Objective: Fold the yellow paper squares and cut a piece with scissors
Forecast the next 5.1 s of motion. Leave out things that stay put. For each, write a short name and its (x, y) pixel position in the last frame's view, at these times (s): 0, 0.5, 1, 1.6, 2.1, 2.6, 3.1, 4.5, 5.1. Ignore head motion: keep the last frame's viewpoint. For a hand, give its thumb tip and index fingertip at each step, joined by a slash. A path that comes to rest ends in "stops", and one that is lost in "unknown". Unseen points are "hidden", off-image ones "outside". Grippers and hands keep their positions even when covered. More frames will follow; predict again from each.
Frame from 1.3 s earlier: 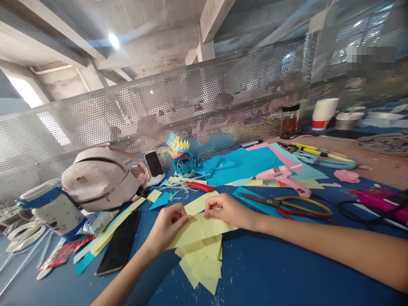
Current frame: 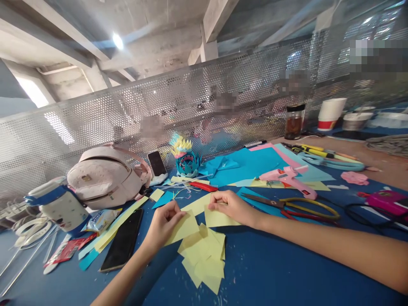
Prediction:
yellow paper piece: (183, 228) (189, 216) (200, 232) (203, 220) (204, 221) (203, 217) (193, 214) (204, 221) (204, 221)
yellow paper rectangle: (220, 217) (230, 227) stops
left hand: (185, 212)/(177, 221) (187, 206)/(189, 202) (206, 221)/(210, 224) (205, 219)/(197, 222) (205, 219)/(196, 228) (205, 220)/(201, 218) (188, 206)/(184, 215) (203, 219)/(197, 221) (204, 219)/(199, 216)
right hand: (207, 205)/(214, 210) (211, 198)/(204, 196) (201, 231)/(206, 219) (203, 222)/(208, 214) (202, 222)/(213, 217) (203, 213)/(209, 213) (208, 237)/(191, 224) (204, 219)/(209, 214) (205, 214)/(205, 215)

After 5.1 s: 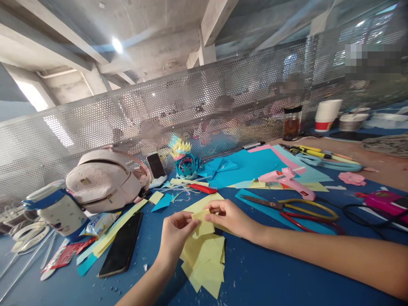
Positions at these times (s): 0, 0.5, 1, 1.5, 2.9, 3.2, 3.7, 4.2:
left hand: (203, 222)/(198, 218) (204, 222)/(201, 219) (198, 221)/(199, 221) (199, 223)/(199, 224) (195, 216)/(193, 218) (194, 215)/(192, 216) (203, 226)/(199, 224) (205, 227)/(202, 218)
right hand: (204, 217)/(204, 217) (203, 216)/(211, 220) (203, 216)/(210, 219) (205, 214)/(211, 220) (203, 220)/(213, 225) (203, 219)/(212, 222) (203, 219)/(218, 222) (204, 216)/(221, 222)

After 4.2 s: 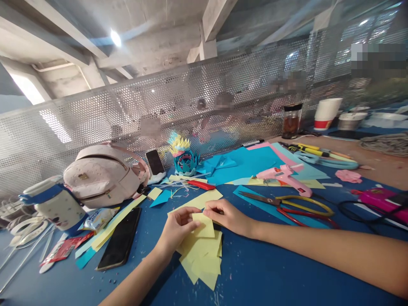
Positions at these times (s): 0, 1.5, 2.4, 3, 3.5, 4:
yellow paper piece: (203, 226) (206, 229) (198, 221) (184, 213) (189, 227) (202, 228)
left hand: (203, 222)/(201, 213) (202, 217)/(202, 218) (195, 212)/(193, 212) (186, 207)/(182, 214) (193, 219)/(196, 222) (194, 219)/(202, 213)
right hand: (203, 211)/(220, 217) (204, 216)/(205, 221) (202, 215)/(207, 214) (207, 201)/(214, 204) (206, 202)/(211, 212) (214, 201)/(203, 197)

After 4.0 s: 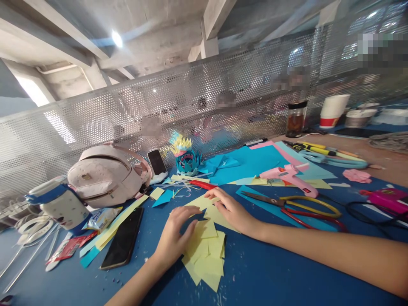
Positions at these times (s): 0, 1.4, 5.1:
yellow paper rectangle: (222, 220) (222, 220) (205, 221)
right hand: (216, 202)/(205, 197) (214, 208)/(205, 207) (205, 221)/(205, 215)

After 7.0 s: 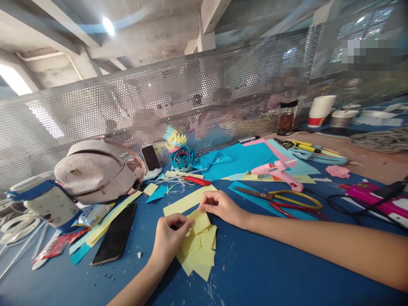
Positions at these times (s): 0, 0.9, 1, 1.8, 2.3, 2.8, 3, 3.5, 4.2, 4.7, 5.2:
yellow paper rectangle: (200, 221) (193, 216) (193, 216) (199, 221) (201, 222) (198, 224) (197, 226) (195, 222) (195, 222) (195, 227) (198, 229)
left hand: (194, 219)/(191, 229) (189, 214)/(186, 222) (188, 214)/(186, 222) (193, 219)/(190, 227) (193, 220)/(191, 226) (194, 219)/(185, 216) (194, 219)/(186, 221) (189, 216)/(190, 220) (190, 215)/(186, 219) (194, 218)/(192, 214) (194, 218)/(194, 217)
right hand: (197, 208)/(202, 210) (197, 214)/(204, 213) (197, 214)/(203, 213) (197, 212)/(206, 214) (198, 209)/(208, 214) (199, 208)/(195, 213) (198, 212)/(198, 213) (197, 223)/(194, 212) (198, 224)/(191, 210) (196, 218)/(197, 219) (195, 216)/(197, 221)

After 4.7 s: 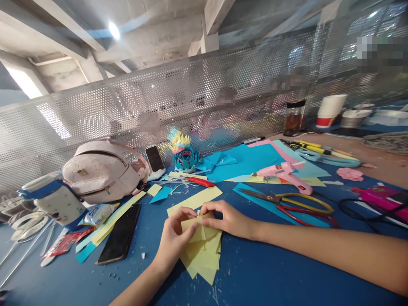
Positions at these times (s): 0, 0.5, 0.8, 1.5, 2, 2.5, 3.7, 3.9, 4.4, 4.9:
yellow paper rectangle: (200, 229) (203, 232) (202, 233) (202, 233) (202, 233) (198, 225) (197, 216) (194, 213) (195, 215) (184, 216)
left hand: (199, 220)/(196, 217) (199, 220)/(199, 219) (198, 219)/(198, 221) (199, 219)/(198, 221) (198, 220)/(198, 222) (195, 219)/(190, 220) (194, 218)/(193, 216) (192, 215)/(189, 218) (190, 214)/(187, 221) (187, 214)/(186, 215)
right hand: (201, 221)/(201, 221) (200, 218)/(202, 223) (200, 220)/(203, 225) (200, 220)/(202, 225) (200, 221)/(202, 224) (201, 218)/(204, 217) (202, 208)/(206, 209) (202, 208)/(208, 210) (202, 208)/(212, 210) (206, 197)/(207, 200)

